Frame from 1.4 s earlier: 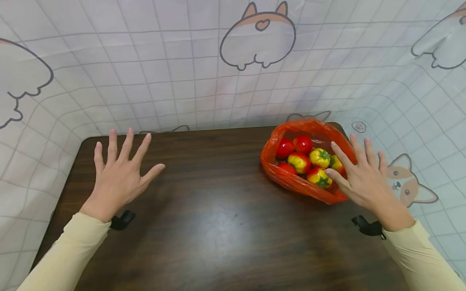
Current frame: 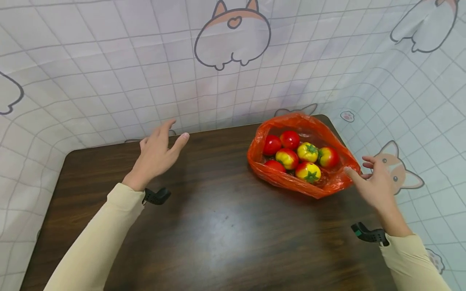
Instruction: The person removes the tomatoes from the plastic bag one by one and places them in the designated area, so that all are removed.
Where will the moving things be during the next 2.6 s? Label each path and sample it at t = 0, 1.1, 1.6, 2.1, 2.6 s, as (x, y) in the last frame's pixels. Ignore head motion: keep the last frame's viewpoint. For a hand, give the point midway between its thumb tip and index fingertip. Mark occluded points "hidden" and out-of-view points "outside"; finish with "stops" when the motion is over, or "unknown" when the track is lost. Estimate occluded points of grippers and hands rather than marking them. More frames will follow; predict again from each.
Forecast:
left hand: (184, 128) (225, 123) (249, 129) (256, 135) (250, 140)
right hand: (349, 161) (344, 166) (345, 168) (344, 169) (341, 167)

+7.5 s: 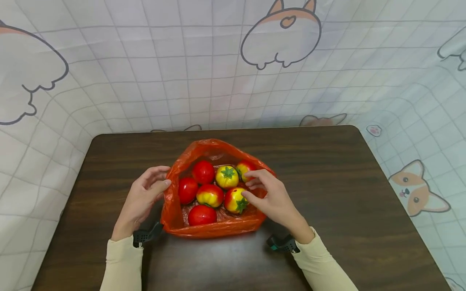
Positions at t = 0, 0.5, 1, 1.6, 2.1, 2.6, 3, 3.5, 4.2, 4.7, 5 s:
yellow and red tomato with green stem: (236, 200) (236, 200) (237, 201) (237, 202) (237, 203) (237, 202) (238, 198) (241, 195) (258, 183) (274, 174) (282, 172)
right hand: (242, 185) (238, 194) (236, 195) (235, 195) (236, 196) (236, 194) (239, 191) (242, 186) (259, 176) (275, 169) (282, 167)

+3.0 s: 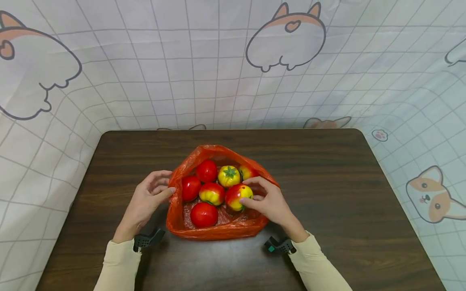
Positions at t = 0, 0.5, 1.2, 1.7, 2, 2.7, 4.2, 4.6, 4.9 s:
yellow and red tomato with green stem: (239, 197) (242, 194) (259, 183) (275, 175) (283, 173) (292, 174) (289, 181) (287, 177) (283, 172)
right hand: (240, 190) (244, 186) (260, 177) (276, 170) (284, 168) (291, 168) (288, 177) stops

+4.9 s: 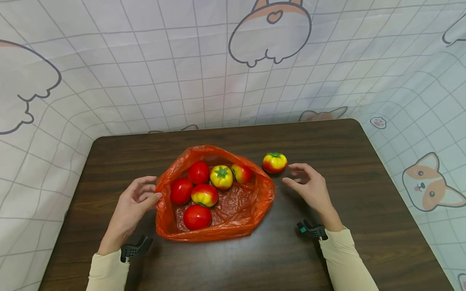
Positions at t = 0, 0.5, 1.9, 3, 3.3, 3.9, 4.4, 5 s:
right hand: (284, 172) (283, 169) (220, 191) (198, 208) (196, 210) (197, 214) stops

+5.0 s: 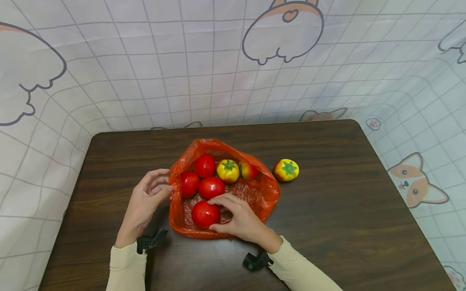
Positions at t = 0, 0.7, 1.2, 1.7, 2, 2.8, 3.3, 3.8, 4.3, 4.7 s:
red tomato: (206, 214) (208, 212) (215, 207) (223, 200) (231, 197) (256, 183) (275, 174) (287, 168) (297, 165) (304, 163)
right hand: (209, 214) (214, 210) (220, 204) (230, 196) (236, 194) (259, 181) (279, 173) (290, 169) (299, 165) (305, 162)

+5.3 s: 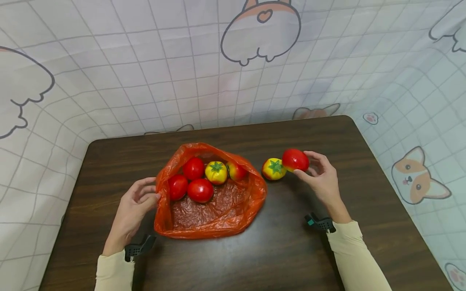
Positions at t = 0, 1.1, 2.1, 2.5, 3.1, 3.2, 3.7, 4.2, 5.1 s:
red tomato: (295, 160) (299, 165) (297, 168) (297, 168) (292, 171) stops
right hand: (296, 160) (299, 164) (298, 168) (302, 164) (280, 164) (275, 164) (248, 170) (231, 171) (229, 168)

